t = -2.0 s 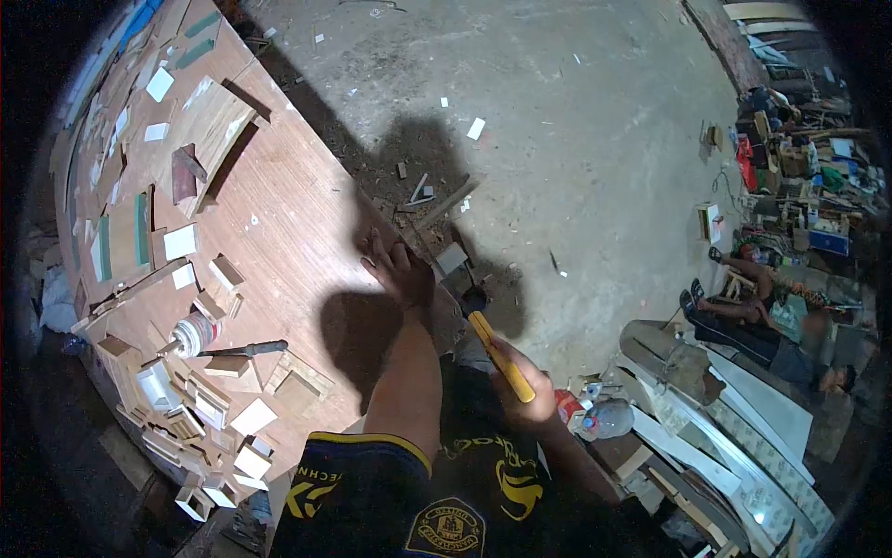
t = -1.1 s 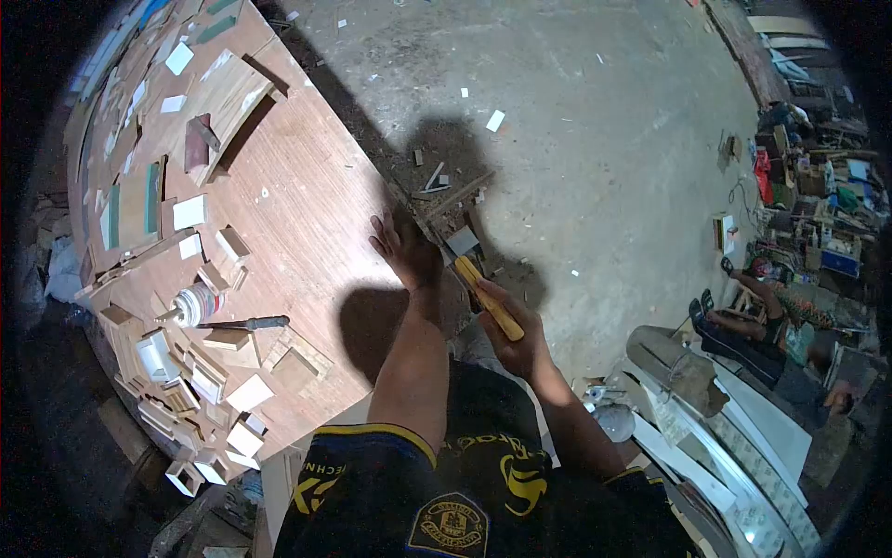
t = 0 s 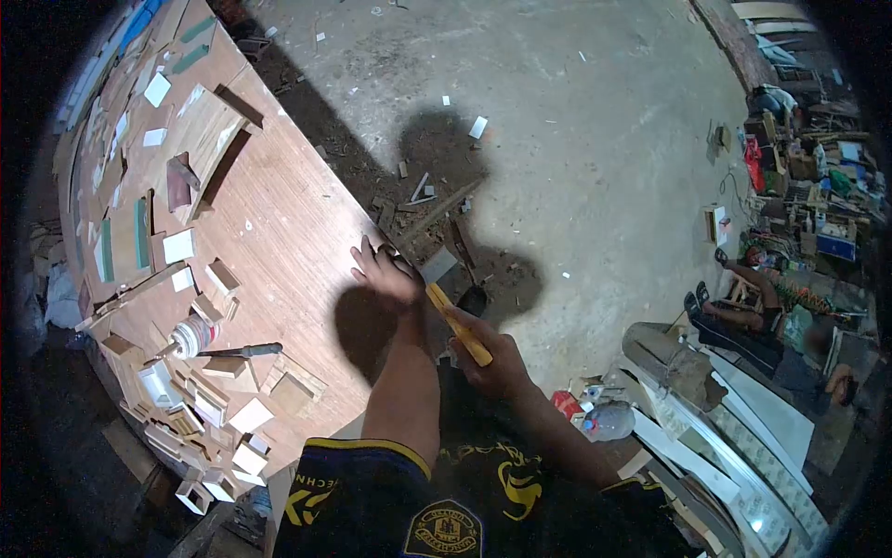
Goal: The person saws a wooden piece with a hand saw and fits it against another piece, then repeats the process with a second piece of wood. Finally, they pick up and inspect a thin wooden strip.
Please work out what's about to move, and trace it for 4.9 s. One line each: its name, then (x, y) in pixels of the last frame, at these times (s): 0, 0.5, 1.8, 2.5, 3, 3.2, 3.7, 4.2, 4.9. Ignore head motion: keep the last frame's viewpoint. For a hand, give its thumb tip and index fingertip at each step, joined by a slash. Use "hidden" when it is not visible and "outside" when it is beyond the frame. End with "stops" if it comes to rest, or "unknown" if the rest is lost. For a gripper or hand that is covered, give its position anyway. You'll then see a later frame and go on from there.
hand saw with yellow handle: (425, 282) (420, 275) (407, 262) (439, 297) (427, 265) (416, 268) (418, 271) (425, 286) (450, 303)
left hand: (392, 250)/(384, 242) (405, 252)/(392, 255) (408, 256)/(395, 257) (410, 249)/(400, 248) (395, 256)/(395, 250) (405, 242)/(394, 234) (405, 248)/(393, 237) (406, 251)/(395, 239) (391, 258)/(379, 244)
right hand: (458, 344)/(454, 309) (441, 343)/(440, 305) (429, 318)/(427, 280) (470, 377)/(468, 334) (465, 334)/(463, 303) (451, 330)/(448, 301) (455, 332)/(452, 300) (455, 365)/(449, 328) (493, 389)/(493, 352)

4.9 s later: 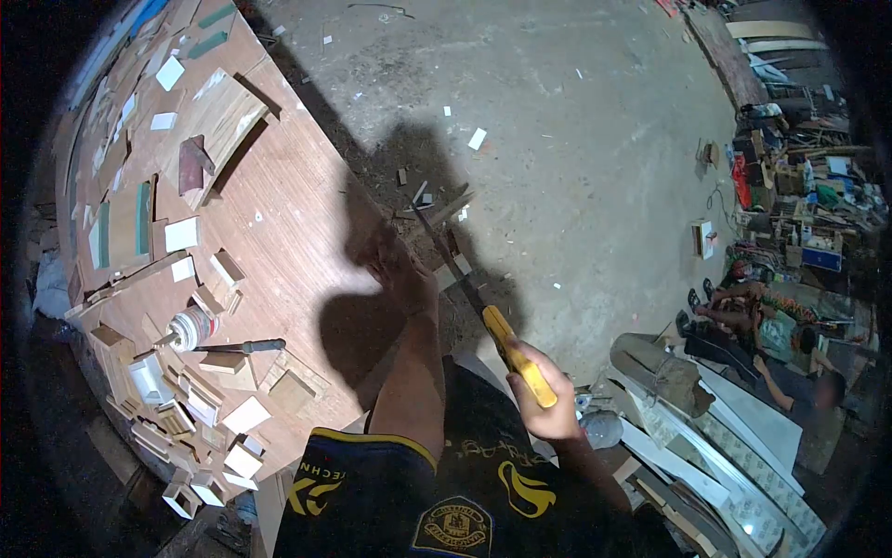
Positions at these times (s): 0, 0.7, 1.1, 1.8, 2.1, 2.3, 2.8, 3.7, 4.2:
hand saw with yellow handle: (472, 296) (457, 292) (453, 298) (446, 270) (442, 273) (452, 291) (451, 276) (459, 294) (438, 264)
left hand: (401, 257)/(390, 243) (415, 263)/(397, 244) (419, 263)/(401, 245) (422, 253)/(406, 245) stops
right hand: (512, 378)/(514, 342) (501, 361)/(497, 329) (482, 368)/(479, 341) (472, 324)/(471, 293) (468, 335)/(466, 302) (486, 360)/(483, 331) (484, 343)/(483, 311) (499, 356)/(495, 334) (474, 327)/(470, 294)

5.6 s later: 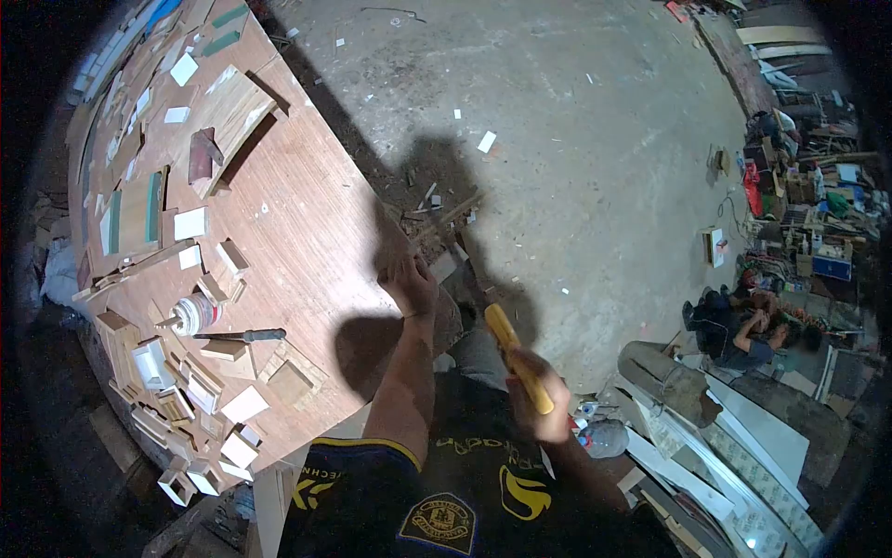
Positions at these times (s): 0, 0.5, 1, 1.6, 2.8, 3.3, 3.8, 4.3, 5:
hand saw with yellow handle: (482, 293) (471, 259) (466, 277) (439, 293) (469, 337) (506, 319) (404, 384) (406, 380) (358, 351)
narrow white-faced wooden block: hidden (442, 272) (440, 275) (432, 281) (436, 270) (375, 277) (323, 333) (320, 368) (331, 412)
left hand: (415, 255)/(413, 256) (428, 273)/(423, 265) (438, 286)/(427, 268) (436, 286)/(424, 266) (438, 285)/(421, 266) (379, 294)/(357, 277) (330, 358)/(312, 347) (330, 387)/(312, 381) (332, 425)/(328, 425)
right hand: (512, 379)/(516, 354) (514, 327)/(517, 297) (507, 333)/(504, 306) (483, 342)/(479, 315) (518, 392)/(519, 369) (565, 377)/(572, 346) (504, 372)/(489, 352) (497, 359)/(478, 339) (443, 339)/(420, 321)

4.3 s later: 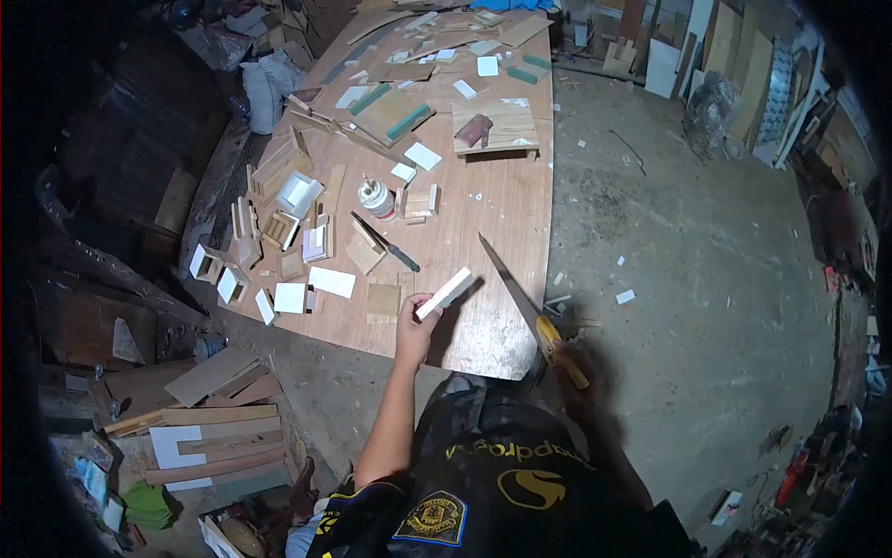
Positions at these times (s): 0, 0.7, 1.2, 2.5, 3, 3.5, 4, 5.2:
hand saw with yellow handle: (527, 307) (513, 288) (490, 271) (469, 258) stops
narrow white-faced wooden block: (445, 293) (399, 335) (351, 319) (332, 306) (350, 306) (365, 286) (369, 288) (365, 296)
small plywood square: (383, 300) (383, 300) (383, 300) (383, 300) (390, 286) (439, 265) (439, 258) (433, 255)
left hand: (438, 308)/(430, 295) (391, 342)/(386, 341) (350, 330)/(349, 328) (327, 301)/(326, 295) (351, 309)/(346, 309) (370, 295)/(361, 295) (374, 298)/(365, 295) (376, 300)/(363, 291)
right hand: (557, 369)/(557, 348) (533, 340)/(531, 318) (501, 333)/(490, 314) (434, 331)/(436, 303) (390, 306)/(386, 276) (433, 286)/(440, 263) (433, 276)/(441, 254) (404, 303)/(420, 295)

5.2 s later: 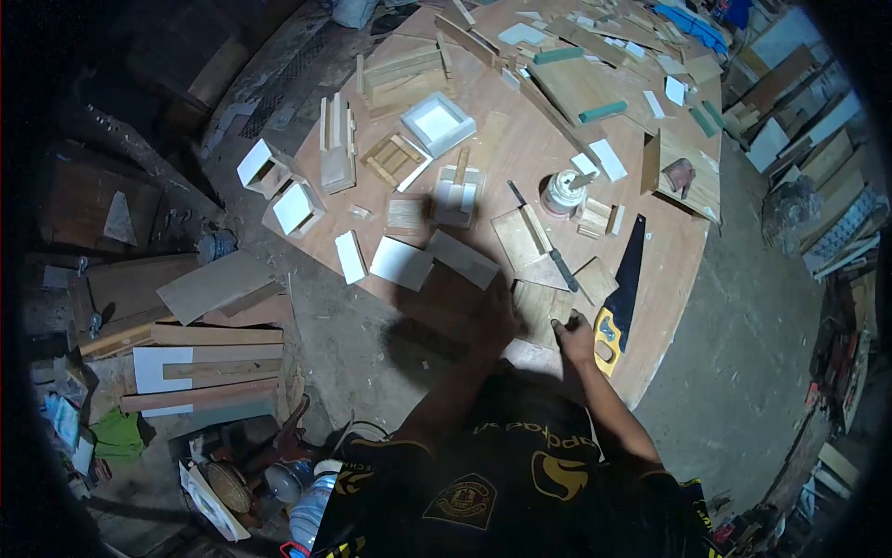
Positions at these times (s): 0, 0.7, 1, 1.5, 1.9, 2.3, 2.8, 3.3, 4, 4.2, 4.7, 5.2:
narrow white-faced wooden block: (507, 296) (524, 296) (593, 346) (654, 426) (635, 447) (562, 404) (546, 311) (541, 262) (524, 242) (527, 246) (571, 257) (656, 342)
larger plywood panel with red mark: (541, 315) (565, 327) (613, 380) (640, 448) (618, 453) (568, 414) (566, 356) (561, 316) (548, 300) (550, 301) (587, 318) (634, 386)
left hand: (520, 306)/(506, 289) (534, 314)/(524, 298) (604, 365)/(596, 342) (649, 444)/(651, 420) (629, 461)/(633, 436) (565, 416)/(559, 392) (546, 322)/(547, 295) (541, 279)/(530, 256) (526, 256)/(512, 237) (528, 259)/(515, 238) (572, 270)/(563, 255) (650, 367)/(653, 348)
right hand: (553, 322)/(567, 315) (578, 342)/(583, 339) (639, 413)/(646, 406) (644, 482)/(654, 471) (612, 482)/(633, 457) (576, 436)/(587, 414) (572, 387)/(591, 369) (561, 342)/(581, 329) (550, 320)/(569, 301) (554, 322)/(575, 302) (591, 344)/(613, 329) (642, 420)/(667, 401)

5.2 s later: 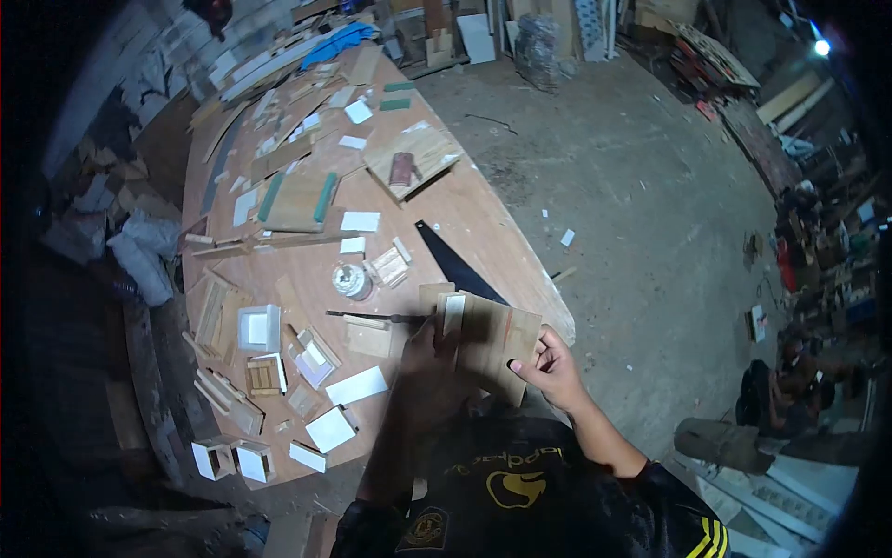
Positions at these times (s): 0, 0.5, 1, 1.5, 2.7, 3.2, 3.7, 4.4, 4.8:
narrow white-faced wooden block: (450, 318) (528, 350) (528, 372) (494, 404) (389, 373) (415, 360) (453, 367) (628, 339) (690, 332)
larger plywood panel with red mark: (495, 346) (564, 374) (567, 390) (533, 412) (430, 384) (449, 368) (497, 370) (659, 325) (712, 322)
left hand: (464, 337)/(459, 320) (537, 361)/(516, 354) (538, 381)/(519, 381) (504, 409)/(486, 413) (396, 380)/(382, 375) (423, 360)/(410, 347) (453, 363)/(473, 351) (636, 341)/(625, 322) (691, 322)/(681, 316)
right hand: (514, 364)/(518, 330) (583, 388)/(576, 354) (587, 400)/(576, 374) (548, 419)/(536, 403) (453, 404)/(451, 382) (479, 393)/(481, 367) (531, 387)/(523, 368) (666, 380)/(689, 356) (686, 371)/(703, 348)

